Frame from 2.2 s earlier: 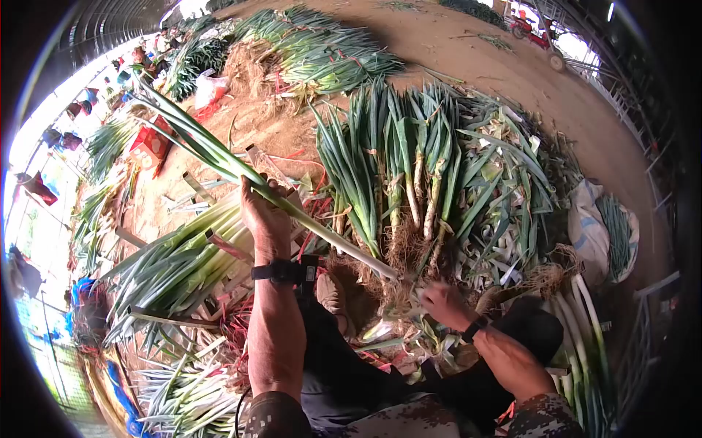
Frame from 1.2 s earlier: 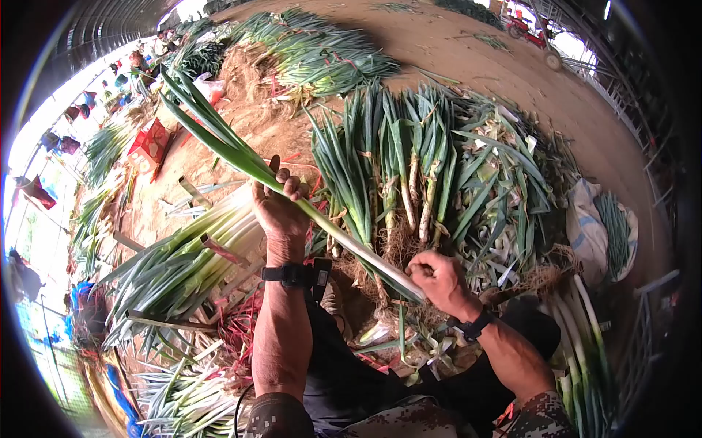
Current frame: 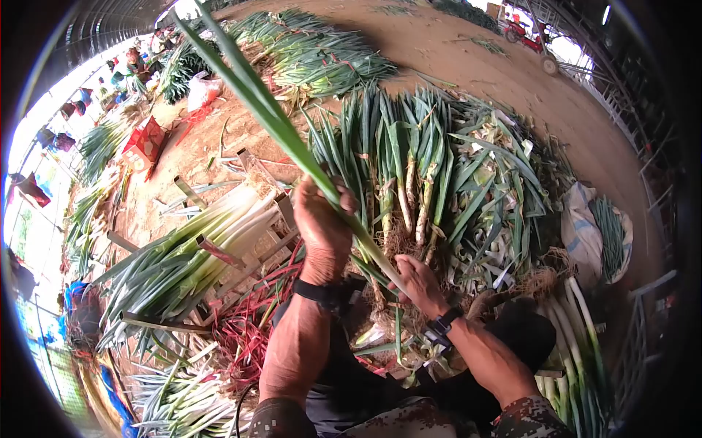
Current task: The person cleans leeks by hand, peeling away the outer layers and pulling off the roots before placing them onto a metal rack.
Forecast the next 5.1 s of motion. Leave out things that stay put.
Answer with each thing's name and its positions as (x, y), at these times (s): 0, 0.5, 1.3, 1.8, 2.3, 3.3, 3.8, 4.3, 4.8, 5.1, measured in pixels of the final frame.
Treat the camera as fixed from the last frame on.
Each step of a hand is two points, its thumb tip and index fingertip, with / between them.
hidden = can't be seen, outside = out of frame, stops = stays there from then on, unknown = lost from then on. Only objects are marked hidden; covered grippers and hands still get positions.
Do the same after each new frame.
slender leek with green leaves and white stem: (325, 186) (280, 185) (277, 188) (267, 195) (267, 198) (293, 151) (315, 159) (291, 187) (288, 194) (290, 196)
left hand: (309, 174)/(327, 164) (266, 172)/(287, 153) (260, 178)/(278, 168) (247, 183)/(267, 161) (248, 185)/(267, 168) (408, 225)/(423, 211) (407, 210)/(400, 187) (277, 169)/(295, 160) (259, 179)/(287, 161) (256, 181)/(285, 162)
right hand: (402, 260)/(396, 258) (433, 248)/(427, 237) (413, 276)/(415, 272) (436, 270)/(434, 270) (435, 287)/(434, 280) (400, 287)/(398, 286) (409, 273)/(406, 271) (413, 294)/(414, 276) (404, 279)/(405, 272) (406, 275)/(408, 270)

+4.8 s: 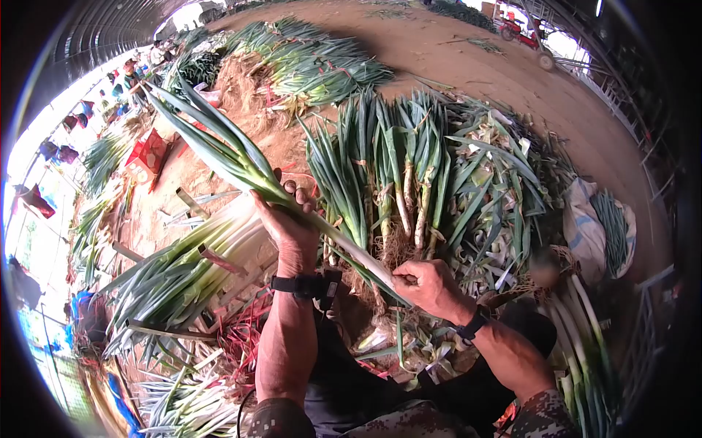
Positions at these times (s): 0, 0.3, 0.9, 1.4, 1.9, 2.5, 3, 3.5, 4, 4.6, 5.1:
slender leek with green leaves and white stem: (287, 203) (289, 204) (266, 213) (274, 212) (275, 198) (310, 189) (180, 248) (174, 271) hidden hidden hidden
thick leek with green leaves and white stem: (352, 212) (352, 212) (352, 212) (352, 212) (352, 212) (352, 212) (352, 212) (352, 212) (352, 212) (352, 217) (348, 233)
left hand: (253, 190)/(279, 172) (251, 192)/(278, 172) (240, 188)/(259, 165) (220, 200)/(257, 175) (241, 184)/(276, 173) (274, 177)/(300, 168) (125, 291)/(131, 282) (184, 424)/(192, 421) (203, 331)/(210, 325) (396, 256)/(388, 248) (384, 292)/(380, 293)
right hand: (396, 283)/(398, 276) (399, 279)/(401, 273) (434, 295)/(435, 288) (400, 303)/(399, 295) (410, 296)/(411, 294) (403, 308)/(408, 287) (399, 303)/(400, 278) (398, 308)/(396, 290) (449, 239)/(438, 228) (500, 235)/(488, 229) (492, 237)/(479, 230)

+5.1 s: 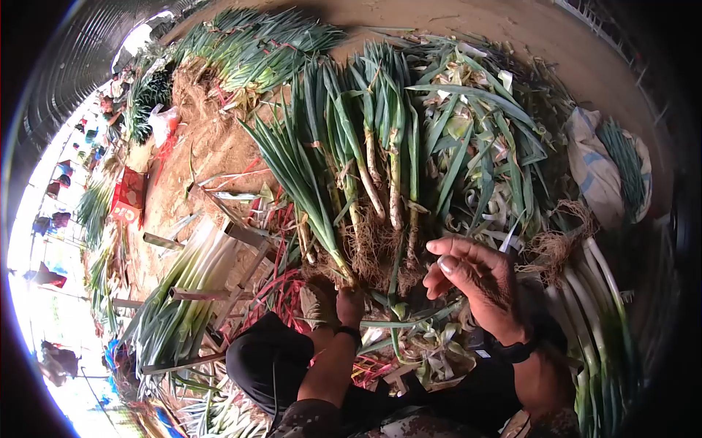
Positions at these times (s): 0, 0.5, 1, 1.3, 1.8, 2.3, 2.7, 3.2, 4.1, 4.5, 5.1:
thick leek with green leaves and white stem: (320, 224) (316, 200) (418, 175) (425, 174) (375, 207) (355, 203) (392, 176) (342, 197) (271, 189) (265, 185) (282, 191)
left hand: (365, 288)/(362, 289) (368, 250)/(370, 241) (407, 285)/(405, 260) (373, 276)/(379, 274) (369, 294)/(366, 285) (339, 257)/(351, 266) (405, 328)/(411, 324) (341, 241)/(351, 217) (220, 223)/(246, 205) (208, 226)/(236, 200) (222, 245)/(262, 211)
right hand: (446, 262)/(430, 246) (425, 257)/(411, 249) (400, 266)/(403, 240) (418, 273)/(406, 241) (431, 254)/(384, 262) (390, 258)/(385, 263) (419, 225)/(419, 235) (388, 253)/(378, 249) (337, 290)/(340, 270) (308, 281)/(312, 267) (298, 278)/(307, 278)

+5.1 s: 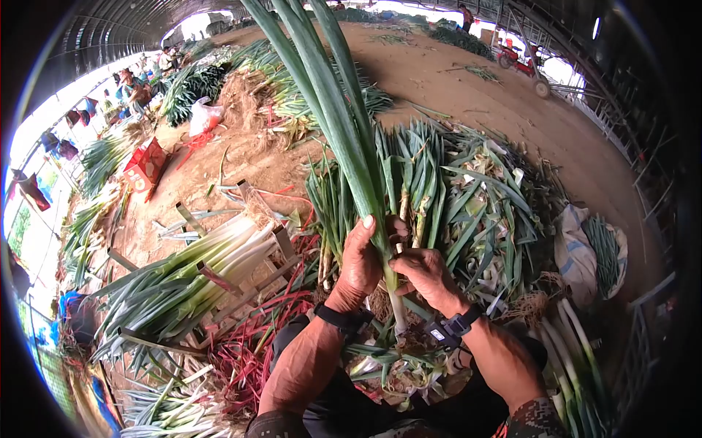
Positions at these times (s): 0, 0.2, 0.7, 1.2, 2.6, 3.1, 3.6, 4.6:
thick leek with green leaves and white stem: (370, 208) (365, 209) (347, 218) (352, 210) (339, 210) (326, 219) (329, 226) (328, 211)
left hand: (367, 217)/(389, 208) (359, 217)/(385, 204) (343, 218)/(364, 200) (364, 221)/(364, 212) (336, 212)/(359, 217) (303, 208)/(333, 193) (300, 213)/(345, 196) (309, 206)/(335, 204)
right hand: (394, 262)/(391, 267) (392, 266)/(389, 269) (400, 275)/(397, 279) (376, 268)/(384, 274) (383, 269)/(385, 261) (394, 284)/(392, 281) (400, 296)/(403, 298) (376, 315)/(377, 310)

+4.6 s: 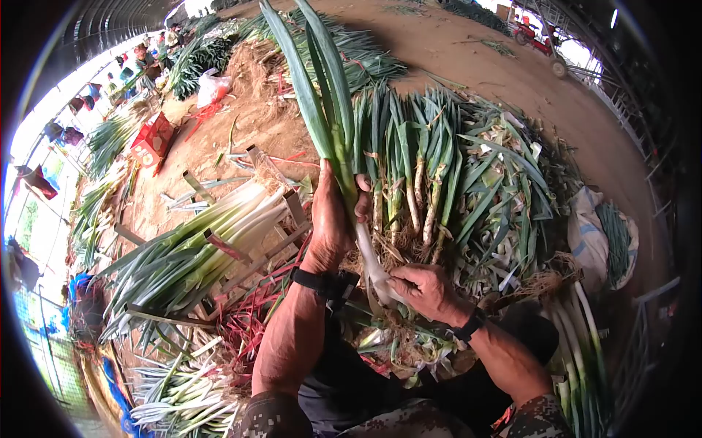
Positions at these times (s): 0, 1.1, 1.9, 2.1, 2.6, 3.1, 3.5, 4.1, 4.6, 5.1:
thick leek with green leaves and white stem: (342, 170) (307, 182) (298, 188) (298, 191) (283, 189) (296, 184) stops
left hand: (323, 164)/(351, 163) (285, 177)/(310, 169) (272, 184)/(297, 173) (274, 178)/(297, 171) (256, 176)/(276, 170) (268, 172)/(294, 158) (269, 170)/(294, 158) (276, 170)/(299, 160) (275, 168)/(302, 154) (274, 171)/(304, 153)
right hand: (392, 284)/(393, 279) (380, 245)/(370, 251) (398, 257)/(384, 264) (401, 292)/(396, 310) (459, 363)/(459, 374) (429, 290)/(432, 272) (407, 274)/(413, 266) (417, 265)/(416, 260) (420, 265)/(418, 257) (427, 263)/(427, 258)

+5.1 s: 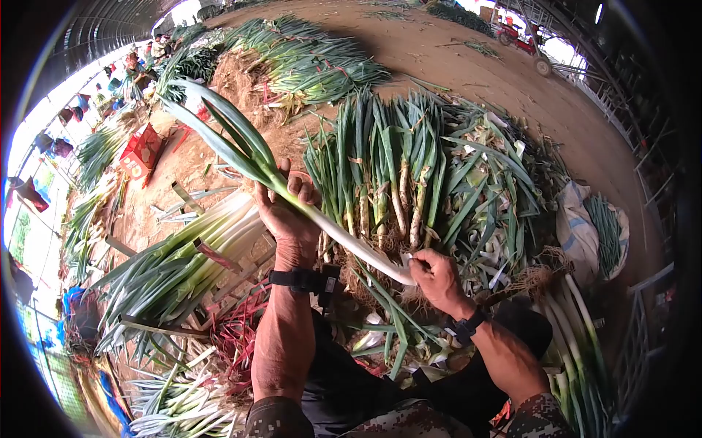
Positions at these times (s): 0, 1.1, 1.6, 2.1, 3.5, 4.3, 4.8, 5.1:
thick leek with green leaves and white stem: (285, 191) (291, 189) (291, 192) (296, 193) (317, 189) (275, 194) stops
left hand: (259, 179)/(287, 161) (266, 178)/(293, 166) (264, 183)/(293, 167) (268, 183)/(297, 167) (291, 179)/(330, 168) (258, 179)/(291, 163) (257, 180)/(293, 177) (254, 182)/(288, 179)
right hand: (412, 262)/(412, 258) (393, 278)/(398, 271) (393, 279)/(398, 270) (402, 271)/(404, 264) (385, 266)/(387, 259) (428, 281)/(426, 283) (392, 296)/(392, 287) (397, 288)/(394, 287)

